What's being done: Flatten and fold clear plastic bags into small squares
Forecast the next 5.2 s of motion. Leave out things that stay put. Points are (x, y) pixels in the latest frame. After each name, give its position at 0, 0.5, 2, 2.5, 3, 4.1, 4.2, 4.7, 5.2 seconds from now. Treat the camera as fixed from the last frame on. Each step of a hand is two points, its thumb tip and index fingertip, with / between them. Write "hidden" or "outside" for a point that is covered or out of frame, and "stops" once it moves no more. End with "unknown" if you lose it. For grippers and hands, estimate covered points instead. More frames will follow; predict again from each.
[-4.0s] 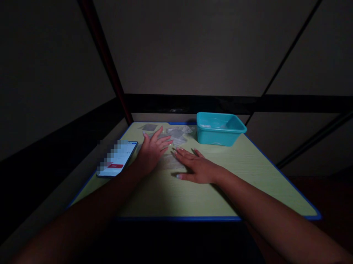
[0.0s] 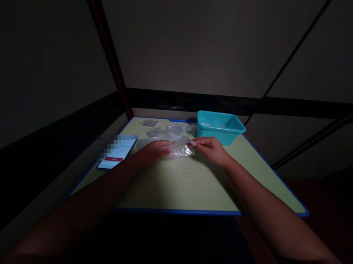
clear plastic bag: (180, 150) (179, 153) (179, 155) (180, 156) (182, 157) (185, 157) stops
left hand: (173, 150)/(177, 148) (173, 147)/(171, 146) (174, 159)/(180, 148) (173, 164)/(181, 152) (175, 167)/(183, 161) (175, 168)/(182, 163) (175, 168)/(182, 163) (177, 164)/(181, 162) (179, 167)/(184, 163)
right hand: (191, 144)/(188, 149) (191, 145)/(192, 148) (185, 160)/(180, 144) (187, 160)/(182, 147) (188, 162)/(183, 148) (190, 151)/(194, 144) (192, 151)/(195, 143) (191, 152)/(191, 146) (195, 155)/(190, 147)

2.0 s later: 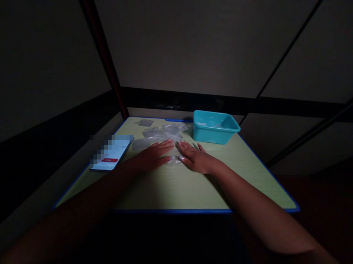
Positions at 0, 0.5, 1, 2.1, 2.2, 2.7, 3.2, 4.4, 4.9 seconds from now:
clear plastic bag: (175, 155) (176, 156) (178, 157) (181, 156) (182, 156) (181, 156) (183, 156) (179, 155) (179, 156)
left hand: (171, 159)/(176, 147) (170, 164)/(177, 152) (171, 167)/(179, 161) (172, 167)/(178, 162) (172, 167)/(178, 162) (173, 164)/(177, 162) (175, 167)/(180, 163) (176, 170)/(182, 165) (176, 164)/(180, 163)
right hand: (181, 159)/(177, 144) (183, 160)/(178, 146) (185, 161)/(179, 147) (187, 151)/(190, 144) (189, 151)/(191, 143) (188, 152)/(187, 145) (191, 155)/(186, 146) (184, 150)/(183, 136) (180, 151)/(179, 137)

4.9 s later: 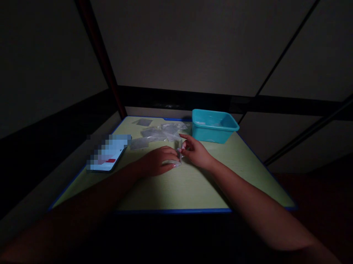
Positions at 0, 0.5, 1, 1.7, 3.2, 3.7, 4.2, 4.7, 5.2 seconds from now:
clear plastic bag: (178, 155) (175, 156) (175, 156) (172, 156) (172, 157) (170, 157) stops
left hand: (175, 164)/(179, 163) (168, 137)/(175, 147) (165, 138)/(176, 149) (167, 139)/(175, 150) (170, 149)/(168, 140) (168, 152)/(169, 143) (164, 154)/(169, 146) (166, 157)/(170, 151) (167, 162)/(168, 146)
right hand: (179, 150)/(177, 136) (179, 151)/(177, 136) (178, 151)/(176, 136) (172, 157)/(168, 140) (171, 171)/(171, 143) (170, 172)/(169, 146) (169, 173)/(168, 150) stops

